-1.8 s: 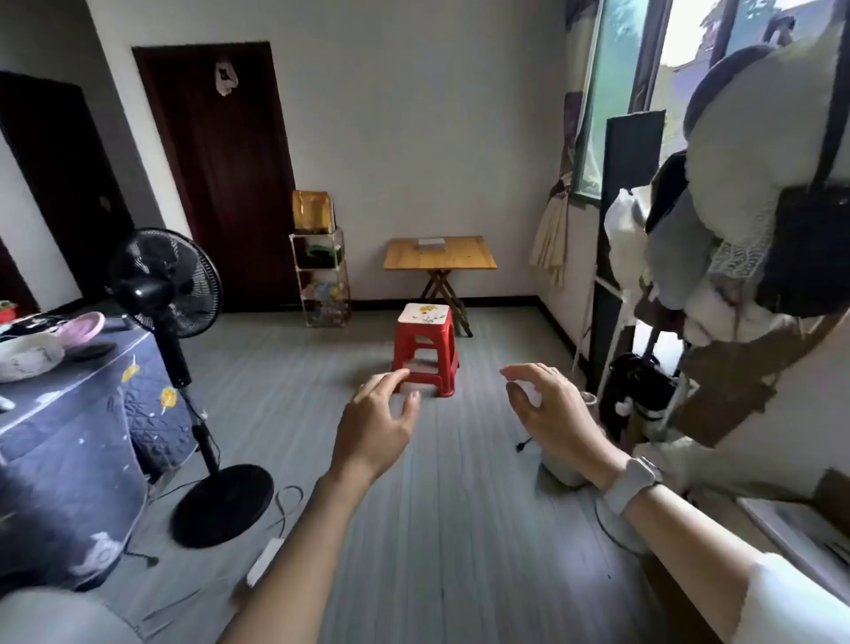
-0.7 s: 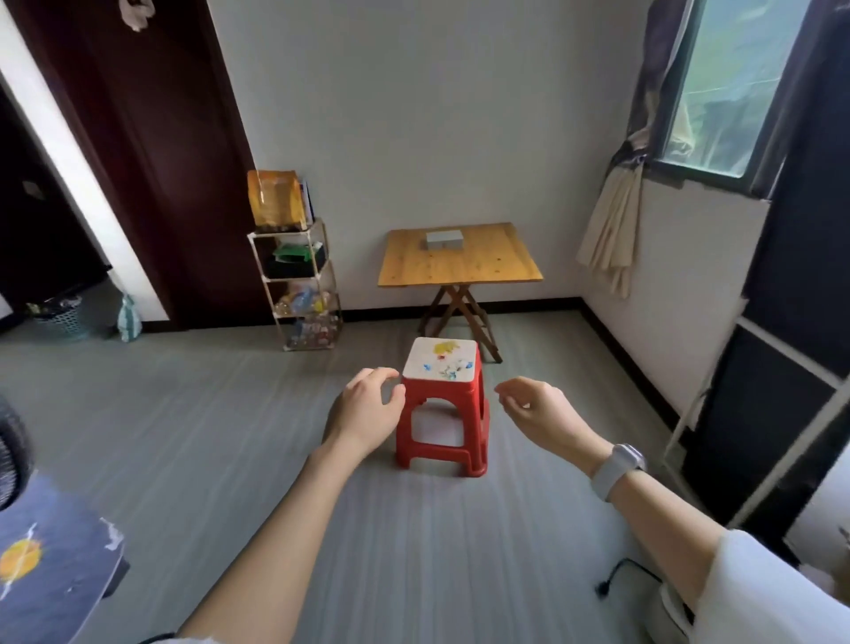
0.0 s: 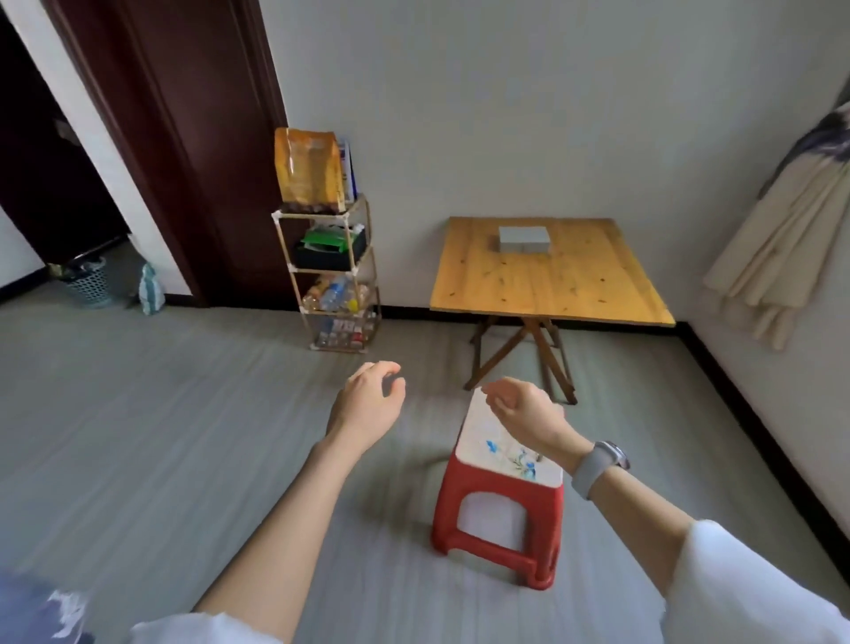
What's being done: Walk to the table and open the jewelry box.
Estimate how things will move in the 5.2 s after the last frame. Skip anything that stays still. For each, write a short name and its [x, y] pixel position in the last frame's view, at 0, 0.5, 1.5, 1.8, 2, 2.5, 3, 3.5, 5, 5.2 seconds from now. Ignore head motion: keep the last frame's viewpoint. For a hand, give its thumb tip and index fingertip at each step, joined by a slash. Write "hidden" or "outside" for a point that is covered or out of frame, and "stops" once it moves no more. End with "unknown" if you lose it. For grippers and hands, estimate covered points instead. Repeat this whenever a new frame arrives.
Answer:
left hand: [398, 375]/[398, 364] [339, 306]/[339, 303] [428, 212]/[432, 213] [471, 208]/[475, 209] [490, 212]/[495, 213] [514, 229]/[513, 229] [515, 245]/[499, 236] [511, 251]/[503, 236] [511, 252]/[501, 247] [511, 259]/[501, 254]
right hand: [497, 394]/[485, 394] [407, 302]/[401, 307] [454, 223]/[453, 226] [489, 222]/[489, 225] [506, 223]/[506, 227] [546, 239]/[542, 242] [544, 248]/[552, 239] [529, 257]/[533, 242] [543, 250]/[551, 244] [545, 258]/[553, 251]

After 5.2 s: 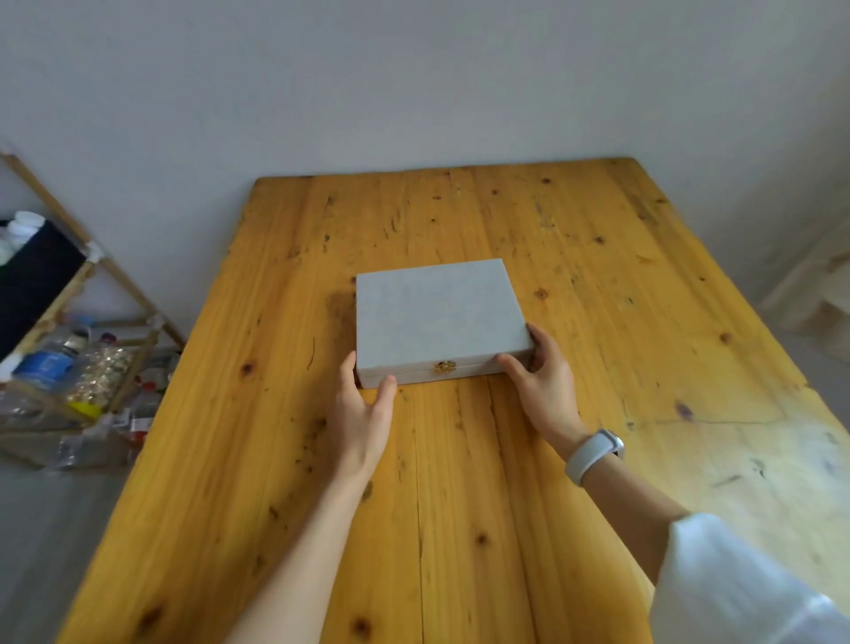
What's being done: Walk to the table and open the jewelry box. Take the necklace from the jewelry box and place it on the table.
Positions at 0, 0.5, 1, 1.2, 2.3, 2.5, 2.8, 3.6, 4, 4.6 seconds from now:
gray jewelry box: [441, 320] [441, 319] [441, 305] [440, 303] stops
thin silver chain necklace: hidden hidden [377, 231] [377, 231] [359, 125] [386, 195] [386, 409] [239, 509] [224, 507] [224, 507]
left hand: [389, 373]/[360, 344] [346, 245]/[339, 226] [354, 214]/[340, 190] [349, 201]/[337, 163] [372, 209]/[361, 154] [424, 265]/[432, 242] [363, 468]/[374, 468] [234, 570]/[235, 542] [235, 552]/[217, 515] [359, 224]/[331, 170]
right hand: [501, 352]/[525, 318] [524, 245]/[538, 205] [498, 223]/[523, 179] [466, 203]/[465, 181] [381, 70]/[378, 72] [406, 107]/[407, 116] [442, 315]/[441, 326] [297, 401]/[295, 403] [310, 401]/[296, 385] [404, 210]/[415, 212]

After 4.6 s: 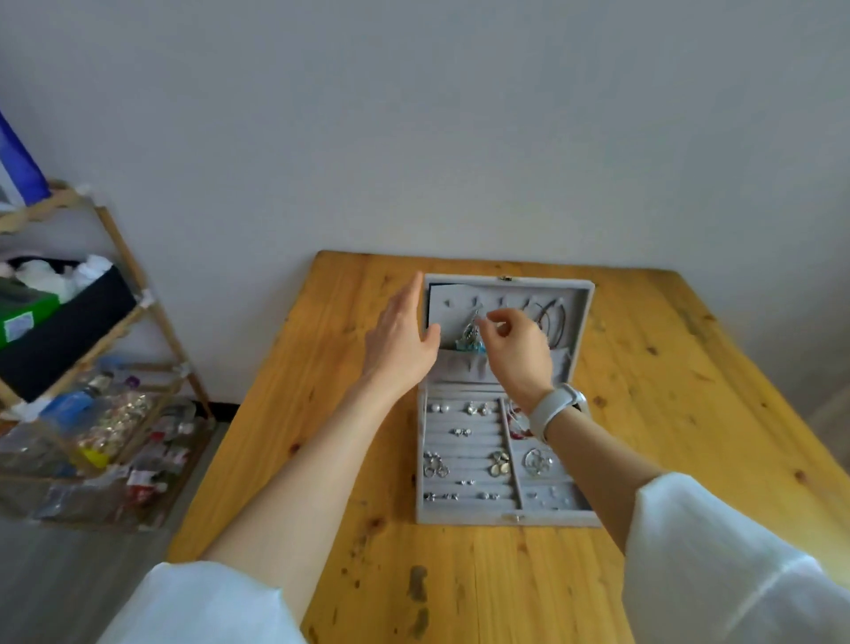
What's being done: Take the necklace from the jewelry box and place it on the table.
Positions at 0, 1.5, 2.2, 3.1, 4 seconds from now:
blue feather jewelry piece: [469, 336] [393, 632] [370, 638] stops
left hand: [437, 321]/[417, 267] [358, 620]/[350, 570] outside/[339, 614] [465, 387]/[449, 327] [438, 344]/[444, 286]
right hand: [482, 312]/[489, 312] [371, 570]/[373, 587] [373, 577]/[385, 601] [518, 343]/[509, 337] [522, 282]/[521, 284]

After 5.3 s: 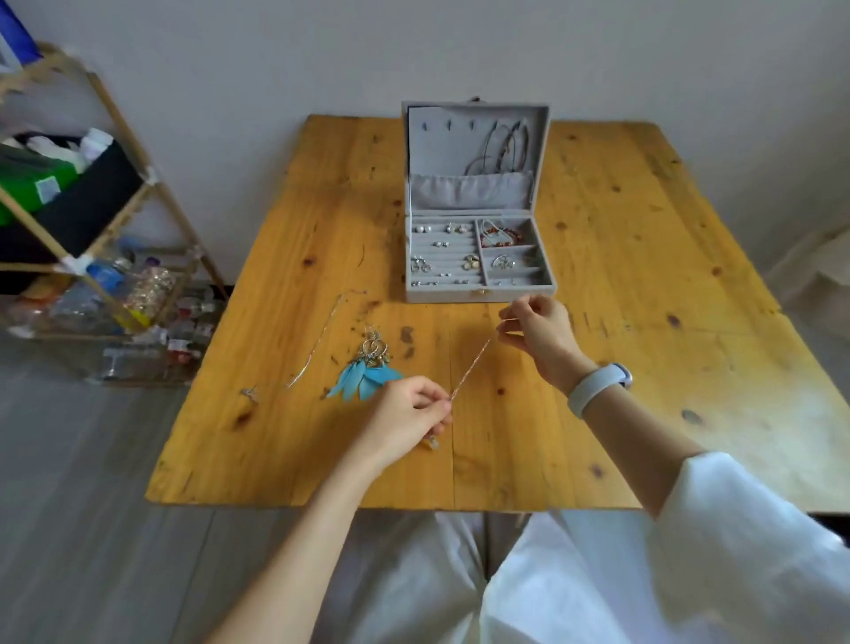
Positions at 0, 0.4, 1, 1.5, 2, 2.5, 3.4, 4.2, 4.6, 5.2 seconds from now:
silver necklace with round pendant: [465, 377] [453, 372] [445, 375] [435, 385] [429, 392] [421, 362] stops
brown cord necklace with pale pendant: [486, 149] [486, 149] [486, 149] [486, 149] [486, 149] [486, 149] [498, 145] [519, 263] [513, 366] [473, 375]
left hand: [444, 403]/[450, 404] [425, 394]/[430, 403] [444, 438]/[448, 424] [431, 455]/[433, 458] [427, 460]/[433, 446] [438, 300]/[440, 288] [448, 156]/[445, 95] [521, 300]/[528, 282] [502, 415]/[498, 407] [477, 379]/[461, 352]
right hand: [517, 300]/[508, 306] [506, 313]/[499, 310] [471, 363]/[457, 348] [454, 355]/[437, 327] [436, 345]/[424, 314] [483, 250]/[465, 239] [514, 108]/[509, 114] [532, 171]/[533, 175] [528, 313]/[514, 311] [507, 293]/[491, 290]

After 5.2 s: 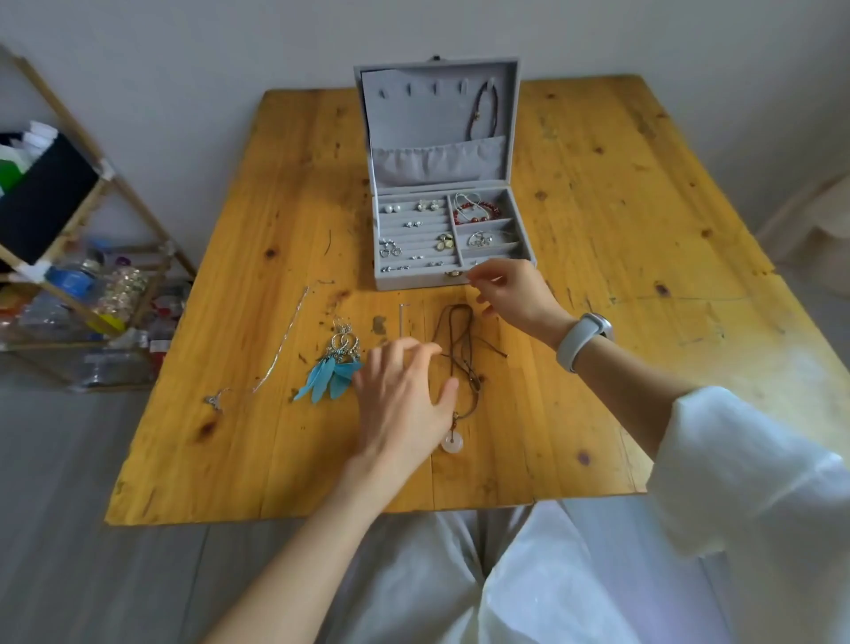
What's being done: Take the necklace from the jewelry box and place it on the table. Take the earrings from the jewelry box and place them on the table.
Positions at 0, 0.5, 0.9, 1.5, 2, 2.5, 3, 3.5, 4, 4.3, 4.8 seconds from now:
dark red bead necklace: [483, 110] [483, 110] [480, 115] [488, 23] [576, 286] [551, 377] [547, 373] [540, 354] stops
white pearl earrings: [392, 208] [392, 208] [392, 208] [392, 208] [392, 208] [392, 208] [392, 208] [392, 208] [392, 212] [392, 208] [536, 214]
left hand: [452, 372]/[434, 343] [441, 119]/[435, 55] [413, 128]/[415, 72] [449, 110]/[444, 49] [568, 333]/[580, 322] [554, 430]/[557, 385] [566, 463]/[562, 428] [438, 290]/[439, 268] [387, 251]/[371, 222] [389, 255]/[374, 225] [473, 251]/[457, 242]
right hand: [482, 276]/[466, 274] [516, 113]/[510, 111] [491, 92]/[502, 108] outside [615, 148]/[620, 152] [565, 272]/[558, 277] [554, 302]/[533, 294] [496, 246]/[481, 238] [393, 209]/[388, 202] [395, 206]/[397, 205] [533, 215]/[532, 211]

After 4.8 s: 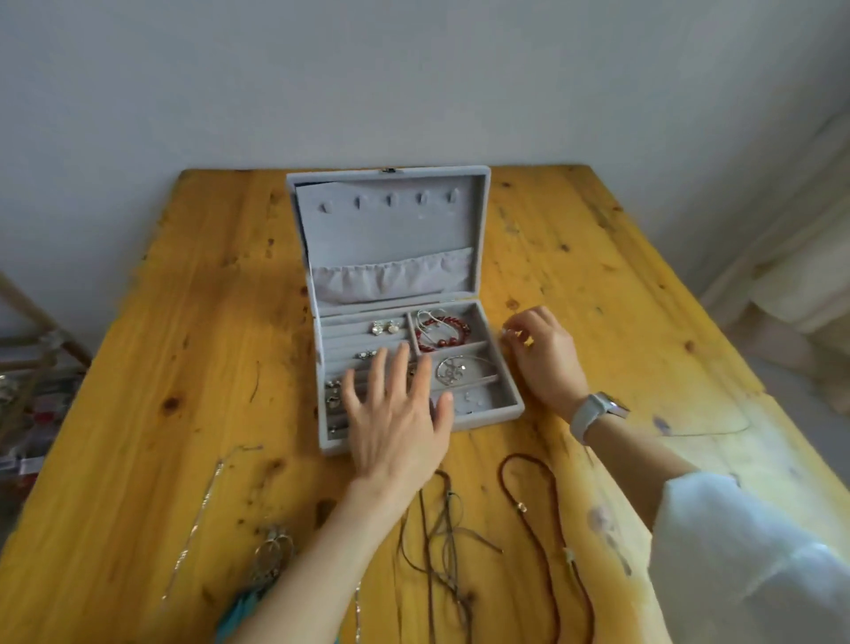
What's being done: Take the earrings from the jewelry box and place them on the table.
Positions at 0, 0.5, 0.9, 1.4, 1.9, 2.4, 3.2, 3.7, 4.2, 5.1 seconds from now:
gold and pearl earrings: [384, 328] [384, 328] [384, 328] [376, 326] [465, 319] [595, 349] [550, 342] [547, 343] [546, 344] [543, 348]
left hand: [445, 394]/[423, 370] [436, 392]/[416, 362] [378, 367]/[332, 318] [365, 371]/[314, 325] [364, 382]/[326, 337] [539, 392]/[535, 374] [520, 330]/[522, 323] [512, 338]/[519, 316] [389, 376]/[389, 348] [339, 392]/[312, 352]
right hand: [510, 333]/[507, 327] [510, 345]/[501, 332] [500, 319]/[493, 304] [387, 323]/[367, 308] [460, 319]/[461, 313] [592, 346]/[590, 341] [546, 341]/[543, 330] [549, 347]/[542, 325] [541, 348]/[529, 326] [364, 351]/[360, 343]

